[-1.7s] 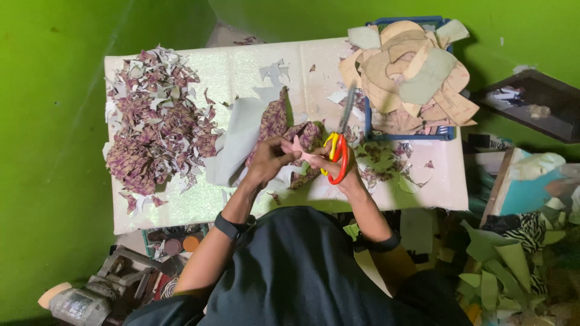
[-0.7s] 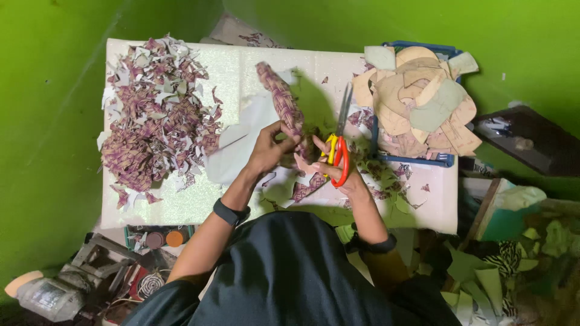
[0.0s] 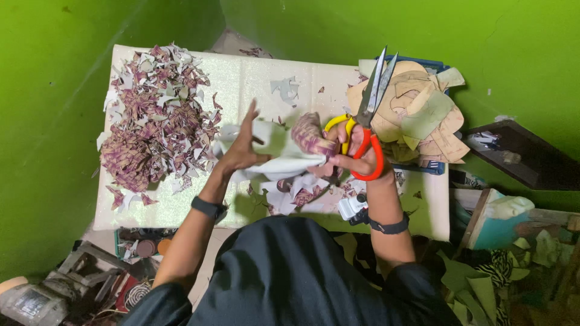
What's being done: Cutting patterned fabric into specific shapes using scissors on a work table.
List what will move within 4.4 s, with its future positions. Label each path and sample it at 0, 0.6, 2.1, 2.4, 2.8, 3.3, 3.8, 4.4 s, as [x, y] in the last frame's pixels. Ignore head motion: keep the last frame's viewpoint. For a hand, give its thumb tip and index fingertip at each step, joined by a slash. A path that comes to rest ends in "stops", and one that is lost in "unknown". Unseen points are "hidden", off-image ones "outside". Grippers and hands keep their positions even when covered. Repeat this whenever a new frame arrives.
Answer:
scissors with orange and yellow handles: [364, 120] [401, 65] [325, 166] [328, 165] [334, 163] [304, 125] [304, 117] [298, 115]
pink paper template: [321, 169] [338, 100] [298, 185] [304, 188] [312, 188] [263, 140] [260, 131] [255, 124]
large purple patterned fabric: [301, 145] [286, 111] [271, 123] [275, 123] [272, 121] [270, 113] [268, 111] [264, 109]
left hand: [275, 158]/[253, 100] [240, 57]/[245, 40] [238, 124]/[270, 154] [260, 139]/[264, 142] [259, 133]/[265, 140] [254, 136]/[248, 142] [253, 145]/[249, 145] [249, 126]/[249, 119]
right hand: [332, 161]/[343, 141] [352, 99]/[372, 83] [309, 182]/[315, 169] [314, 184]/[320, 172] [324, 187]/[333, 173] [278, 139]/[291, 137] [275, 135]/[289, 133] [269, 131]/[288, 127]

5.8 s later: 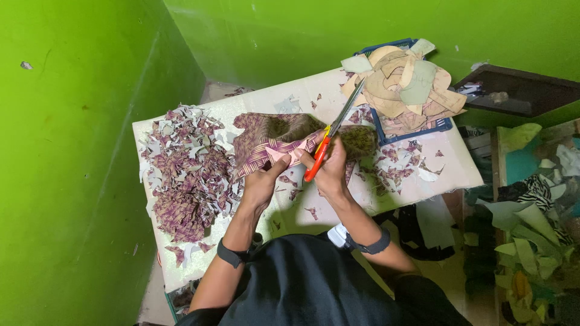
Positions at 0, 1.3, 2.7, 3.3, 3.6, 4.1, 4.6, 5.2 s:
scissors with orange and yellow handles: [330, 133] [321, 190] [320, 177] [338, 189] [331, 188] [331, 176] [329, 187] [329, 178]
pink paper template: [284, 156] [266, 124] [296, 120] [292, 120] [294, 122] [292, 132] [292, 134] [294, 143]
large purple patterned fabric: [295, 139] [304, 140] [318, 140] [315, 142] [316, 144] [310, 150] stops
left hand: [286, 159]/[287, 169] [268, 130]/[273, 146] [299, 127]/[303, 129] [294, 130]/[300, 132] [296, 129]/[293, 146] [293, 139]/[287, 168] [293, 141]/[293, 162] [295, 149]/[289, 175]
right hand: [298, 152]/[315, 142] [329, 194]/[327, 214] [322, 180]/[317, 195] [349, 199]/[335, 212] [340, 199]/[327, 208] [346, 182]/[321, 198] [340, 194]/[323, 211] [347, 181]/[317, 206]

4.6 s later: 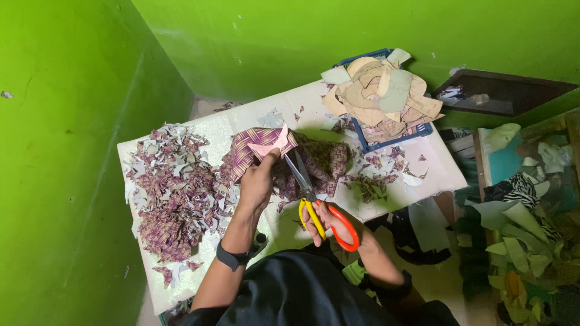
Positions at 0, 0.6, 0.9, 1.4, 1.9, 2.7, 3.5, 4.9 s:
scissors with orange and yellow handles: [311, 197] [310, 187] [311, 184] [310, 186] [312, 188] [313, 193] [316, 201] [359, 195]
pink paper template: [272, 146] [274, 155] [278, 158] [275, 157] [278, 160] [273, 161] [275, 173] [302, 173]
large purple patterned fabric: [290, 162] [291, 162] [291, 162] [292, 160] [294, 162] [294, 161] [295, 161] [324, 155]
left hand: [274, 153]/[275, 174] [276, 160]/[271, 186] [280, 165]/[274, 188] [276, 165]/[271, 191] [280, 168]/[273, 194] [273, 167]/[268, 188] [272, 180]/[276, 182] [304, 177]/[297, 164]
right hand: [322, 202]/[307, 221] [327, 190]/[300, 216] [332, 186]/[303, 214] [326, 193]/[309, 217] [334, 198]/[306, 218] [329, 207]/[315, 229] [345, 207]/[320, 234] [397, 208]/[367, 211]

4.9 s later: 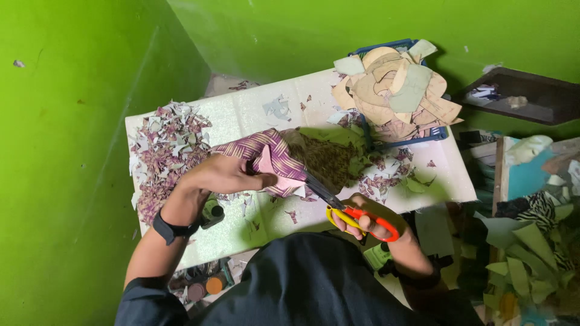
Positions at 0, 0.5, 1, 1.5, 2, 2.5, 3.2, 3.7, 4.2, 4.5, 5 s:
scissors with orange and yellow handles: [335, 204] [343, 188] [358, 177] [354, 182] [354, 180] [343, 183] [345, 180] [339, 184] [336, 181] [336, 180] [336, 173]
pink paper template: [274, 176] [287, 172] [299, 170] [308, 173] [313, 169] [323, 161] [322, 168] [321, 172] [305, 182] [303, 188] [298, 187]
large purple patterned fabric: [299, 159] [304, 155] [316, 153] [319, 151] [320, 150] [322, 145] [311, 149] [307, 150] [302, 155] [300, 156] [297, 156]
left hand: [274, 181]/[272, 166] [276, 188]/[276, 183] [288, 188]/[287, 181] [302, 189]/[303, 182] [308, 185]/[308, 176] [328, 171]/[324, 154] [326, 175]/[314, 165] [320, 181]/[312, 176] [303, 196]/[298, 192] [296, 201]/[292, 198] [287, 198]/[297, 188]
right hand: [369, 224]/[344, 220] [377, 206]/[365, 205] [395, 185]/[374, 188] [384, 185]/[371, 196] [383, 169]/[373, 189] [360, 194]/[352, 197] [364, 198]/[341, 187] [357, 202]/[341, 196] [371, 198]/[350, 201] [374, 200]/[350, 196] [369, 178]/[348, 182]

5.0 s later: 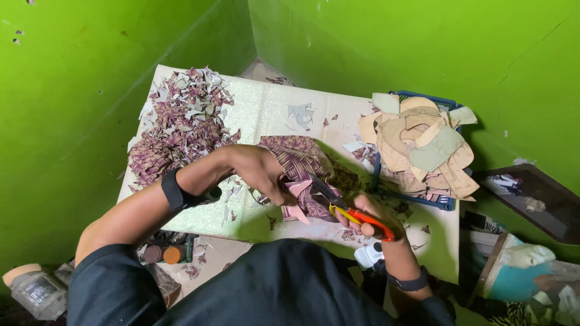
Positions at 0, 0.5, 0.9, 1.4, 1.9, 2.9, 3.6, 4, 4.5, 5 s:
scissors with orange and yellow handles: [335, 201] [338, 205] [342, 211] [327, 207] [343, 178] [288, 154] [229, 152] [224, 145] [226, 141] [217, 139]
pink paper template: [295, 198] [295, 204] [288, 209] [286, 207] [297, 154] [228, 160] [195, 162] [181, 155] [183, 152] [176, 150]
large purple patterned fabric: [306, 169] [311, 171] [314, 172] [317, 175] [301, 196] stops
small purple patterned fabric piece: hidden hidden hidden hidden [290, 160] [226, 157] [196, 164] [180, 145] [179, 144] [172, 144]
left hand: [280, 204]/[293, 199] [280, 206]/[288, 204] [279, 209]/[282, 205] [278, 208]/[285, 207] [280, 178]/[310, 163] [213, 166]/[203, 126] [195, 171]/[199, 163] [179, 151]/[183, 143] [174, 153]/[175, 147] [169, 149]/[176, 148]
right hand: [364, 219]/[343, 214] [361, 225]/[343, 211] [368, 240]/[352, 225] [357, 233]/[342, 224] [332, 205]/[335, 201] [250, 163]/[261, 161] [201, 158]/[208, 155] [193, 157]/[201, 155] [197, 152]/[206, 150] [188, 151]/[195, 151]

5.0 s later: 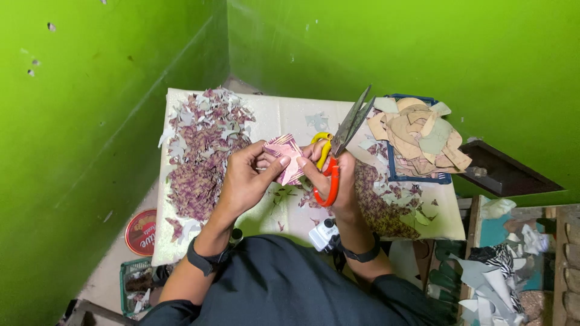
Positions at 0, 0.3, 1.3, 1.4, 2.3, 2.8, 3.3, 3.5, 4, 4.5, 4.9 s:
scissors with orange and yellow handles: [337, 147] [336, 150] [341, 184] [337, 188] [327, 185] [329, 182] [328, 180] [326, 180] [329, 176] [334, 183] [332, 184]
pink paper template: [290, 162] [288, 163] [285, 128] [289, 130] [295, 136] [303, 137] [301, 136] [300, 137] [302, 136] [309, 143] [305, 145]
small purple patterned fabric piece: [285, 157] [285, 159] [284, 122] [289, 125] [297, 130] [303, 132] [300, 131] [297, 132] [296, 132] [304, 137] [299, 139]
left hand: [287, 162]/[286, 160] [289, 168]/[287, 161] [290, 136]/[280, 121] [296, 137]/[284, 118] [304, 145]/[295, 129] [310, 147]/[301, 131] [308, 145]/[301, 128] [309, 146]/[300, 130] [310, 146]/[303, 129] [314, 154]/[311, 138] [311, 160]/[309, 144]
right hand: [301, 162]/[314, 160] [301, 163]/[313, 161] [328, 203]/[325, 195] [325, 209]/[320, 197] [321, 213]/[315, 195] [329, 213]/[318, 196] [327, 211]/[321, 202] [325, 211]/[319, 202] [325, 204]/[322, 202] [340, 212]/[321, 200] [338, 212]/[327, 205]

